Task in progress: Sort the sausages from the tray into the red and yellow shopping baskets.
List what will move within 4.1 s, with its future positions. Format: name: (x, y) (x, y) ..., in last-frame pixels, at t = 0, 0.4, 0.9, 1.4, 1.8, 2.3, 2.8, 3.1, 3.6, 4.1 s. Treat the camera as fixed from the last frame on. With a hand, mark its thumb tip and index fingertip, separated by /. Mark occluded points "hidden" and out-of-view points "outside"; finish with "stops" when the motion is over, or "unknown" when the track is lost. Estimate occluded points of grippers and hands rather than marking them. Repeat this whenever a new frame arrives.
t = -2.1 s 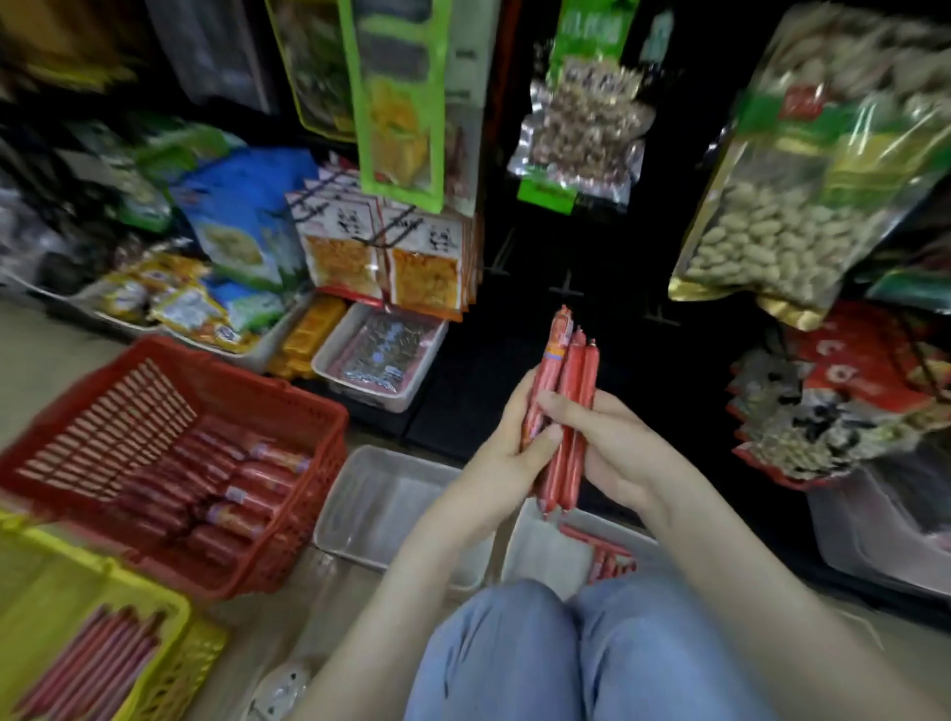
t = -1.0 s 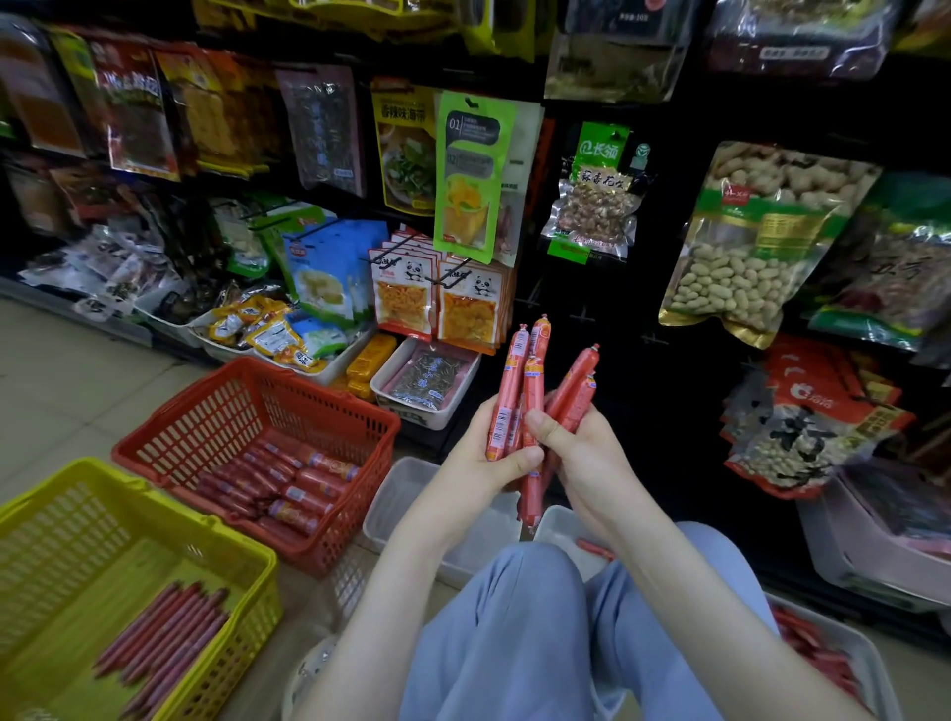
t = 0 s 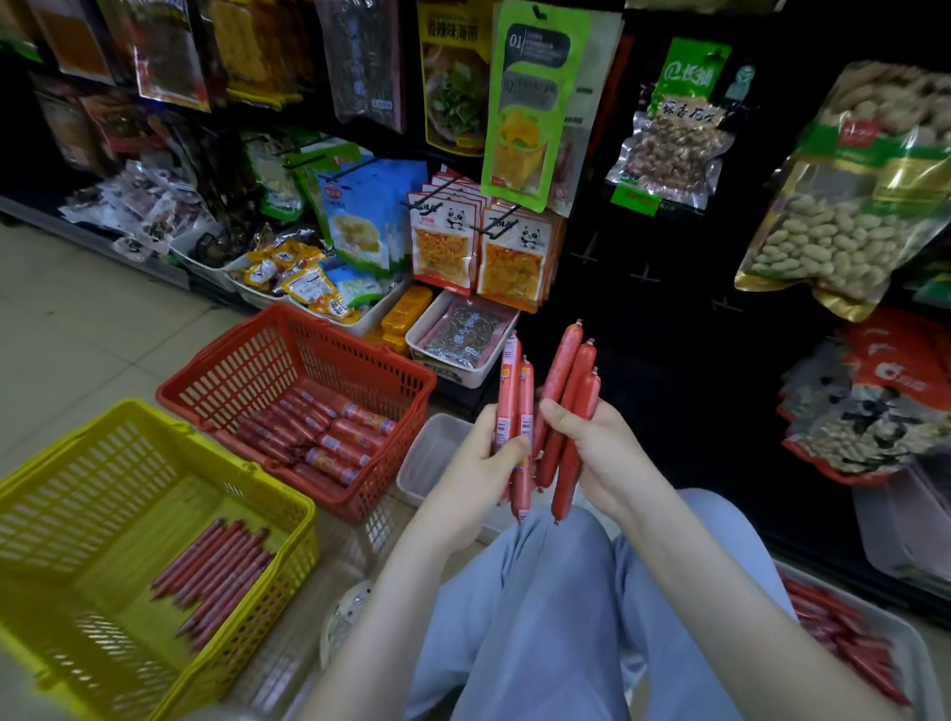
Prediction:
bunch of red sausages: (544, 419) (517, 430) (517, 429) (354, 388) (183, 503) (228, 573) (210, 563) stops
left hand: (527, 435)/(534, 418) (502, 415)/(503, 402) (511, 439)/(514, 409) (261, 479)/(238, 439) (11, 632)/outside (66, 645)/(33, 634) (136, 607)/(142, 605) (121, 641)/(71, 634) (117, 653)/(95, 655) (349, 437)/(348, 440)
right hand: (542, 401)/(530, 398) (510, 428)/(501, 420) (502, 420)/(492, 413) (311, 401)/(303, 387) (185, 514)/(175, 509) (213, 613)/(185, 583) (166, 586)/(109, 573) (225, 602)/(185, 587) (222, 555)/(183, 554) (466, 385)/(443, 365)

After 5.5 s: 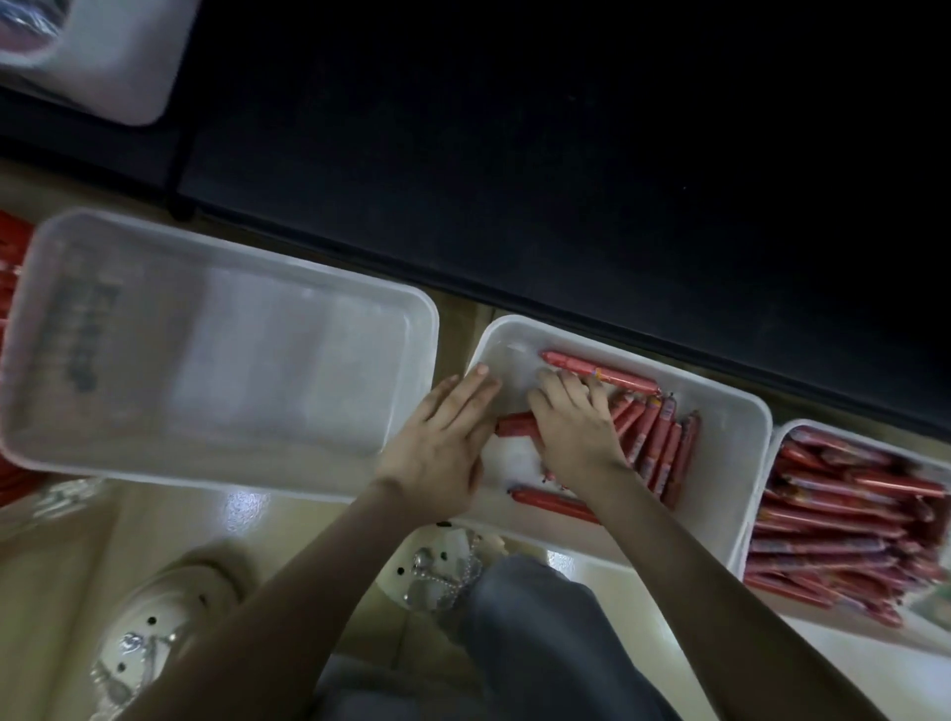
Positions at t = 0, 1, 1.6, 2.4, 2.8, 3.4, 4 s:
bunch of red sausages: (632, 424) (617, 435) (624, 436) (556, 418) (588, 417) hidden hidden
left hand: (480, 450)/(484, 414) (479, 449)/(482, 409) (477, 446)/(483, 398) (476, 448)/(489, 402) (522, 414)/(530, 354) unknown
right hand: (538, 457)/(538, 401) (529, 469)/(534, 416) (584, 440)/(644, 414) (535, 435)/(575, 412) (557, 421)/(576, 395) unknown

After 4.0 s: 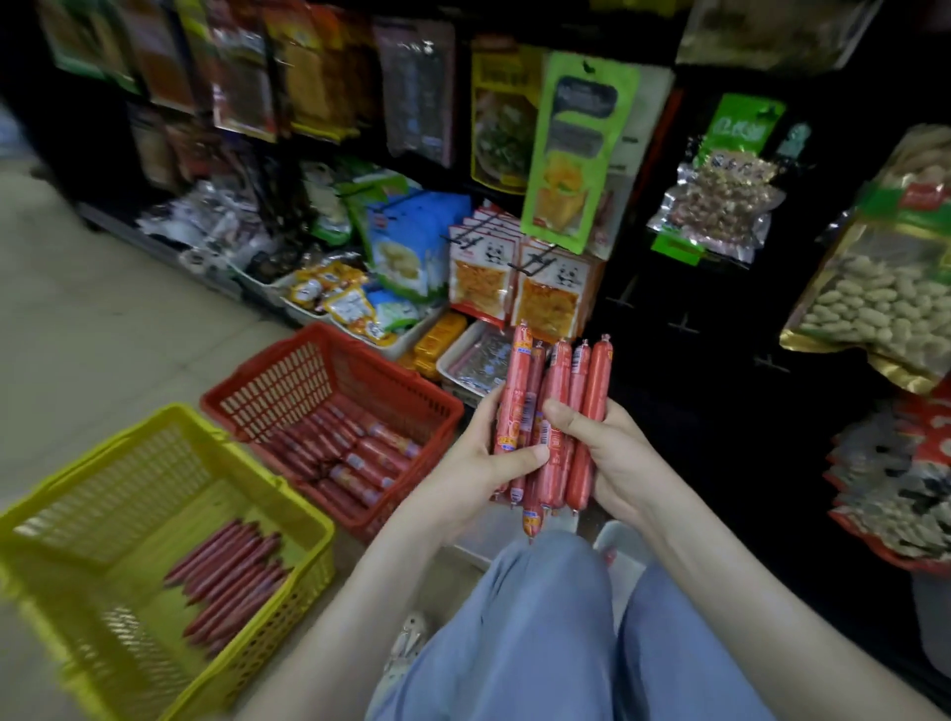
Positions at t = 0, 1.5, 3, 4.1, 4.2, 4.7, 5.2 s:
bunch of red sausages: (551, 427) (173, 555) (224, 582) (230, 580) (230, 580) (230, 580) hidden
left hand: (543, 455)/(523, 384) (182, 570)/(166, 555) (161, 619)/(138, 602) (149, 629)/(126, 618) (184, 577)/(167, 566) (425, 466)/(426, 463) (600, 561)/(599, 544)
right hand: (533, 410)/(521, 394) (173, 557)/(172, 552) (238, 623)/(203, 603) (246, 559)/(208, 550) (262, 528)/(233, 515) (520, 446)/(500, 420) (694, 603)/(702, 572)

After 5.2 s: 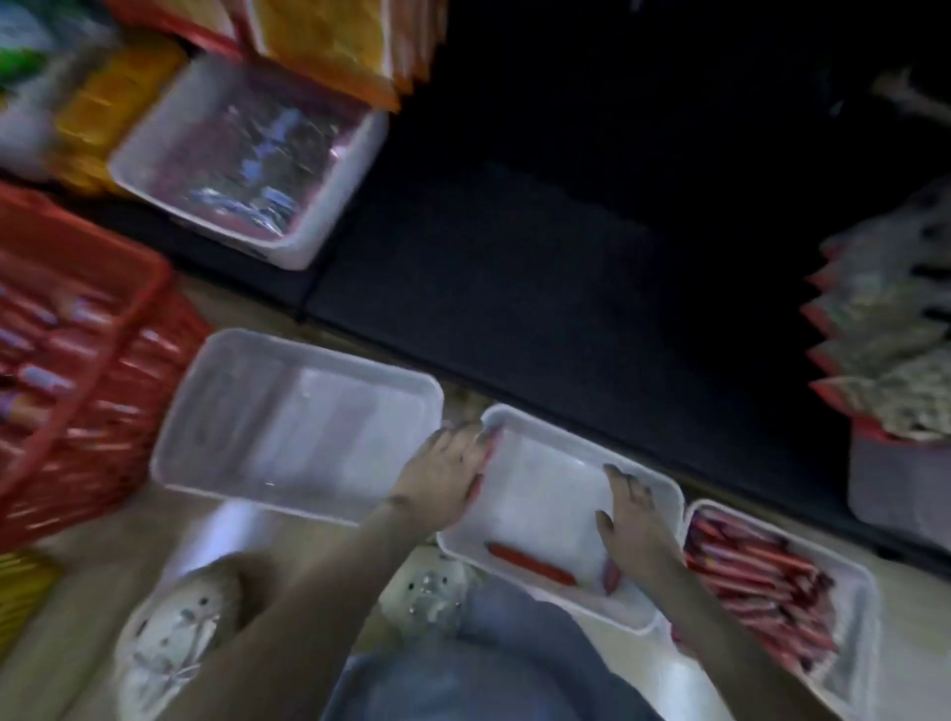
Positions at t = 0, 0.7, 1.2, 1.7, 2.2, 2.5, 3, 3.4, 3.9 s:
three red sausages: (532, 563) (504, 533) (542, 471) (546, 495) (526, 414) (436, 458) hidden hidden hidden
left hand: (472, 490)/(476, 452) (467, 492)/(485, 444) (470, 491)/(484, 447) (470, 491)/(478, 457) (531, 427)/(528, 392) (469, 360)/(491, 280) unknown
right hand: (600, 512)/(615, 465) (512, 565)/(507, 512) (510, 487)/(490, 463) (546, 529)/(541, 501) (527, 435)/(516, 413) (428, 404)/(398, 382) unknown

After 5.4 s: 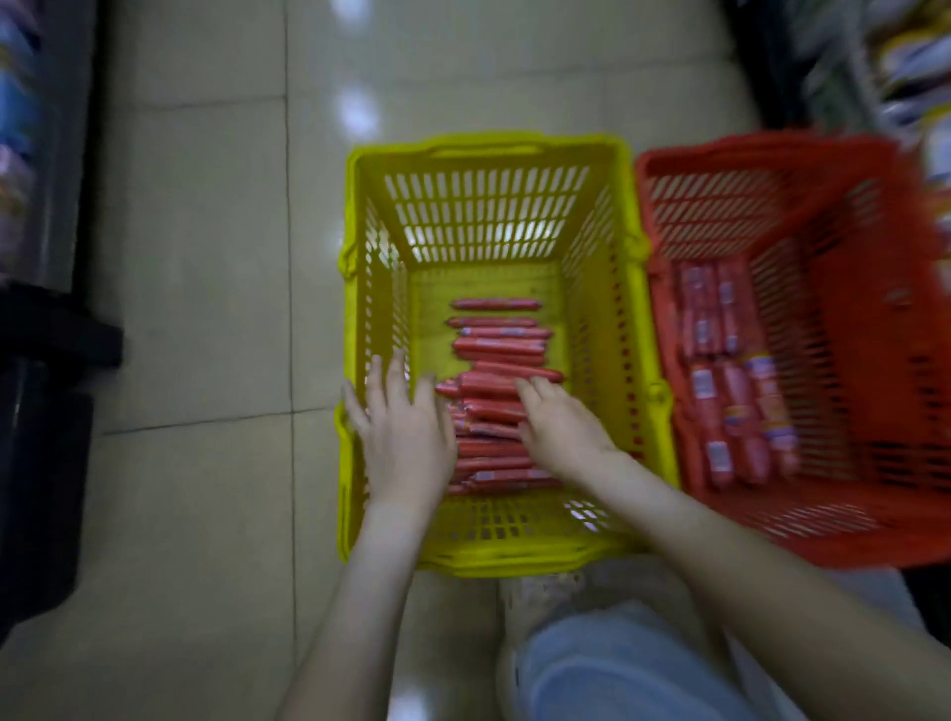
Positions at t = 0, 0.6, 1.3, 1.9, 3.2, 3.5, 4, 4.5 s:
left hand: (451, 415)/(441, 394) outside outside outside unknown
right hand: (535, 415)/(529, 369) outside outside outside unknown

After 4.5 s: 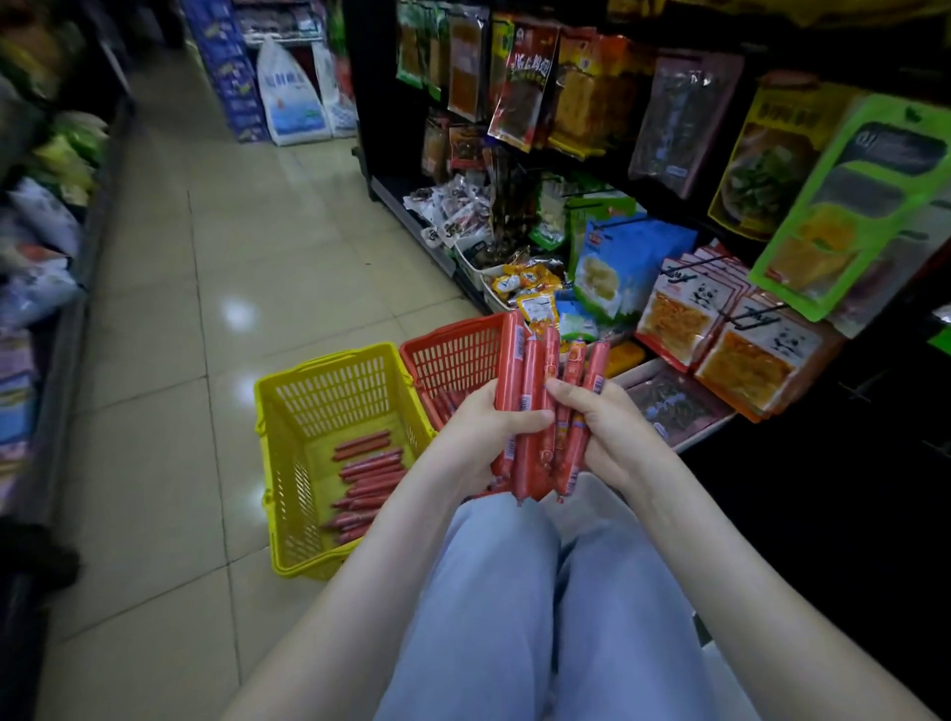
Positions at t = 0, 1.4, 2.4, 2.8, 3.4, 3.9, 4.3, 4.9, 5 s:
bunch of red sausages: (545, 409) (285, 460) (292, 463) (299, 475) (292, 451) (363, 409) (383, 405) (383, 420) (381, 422)
pair of thin red sausages: hidden (370, 505) (372, 470) (374, 502) (369, 465) (449, 398) (468, 423) (460, 419) (459, 419)
left hand: (550, 422)/(548, 391) (305, 469)/(299, 463) (314, 473)/(305, 466) (320, 485)/(311, 477) (312, 460)/(301, 457) (382, 417)/(373, 412) (398, 413)/(391, 409) (398, 428)/(392, 423) (396, 431)/(390, 425)
right hand: (545, 384)/(530, 373) (365, 530)/(355, 502) (344, 465)/(354, 470) (369, 523)/(355, 513) (360, 470)/(351, 465) (453, 410)/(454, 397) (451, 426)/(471, 407) (444, 431)/(462, 422) (442, 428)/(461, 423)

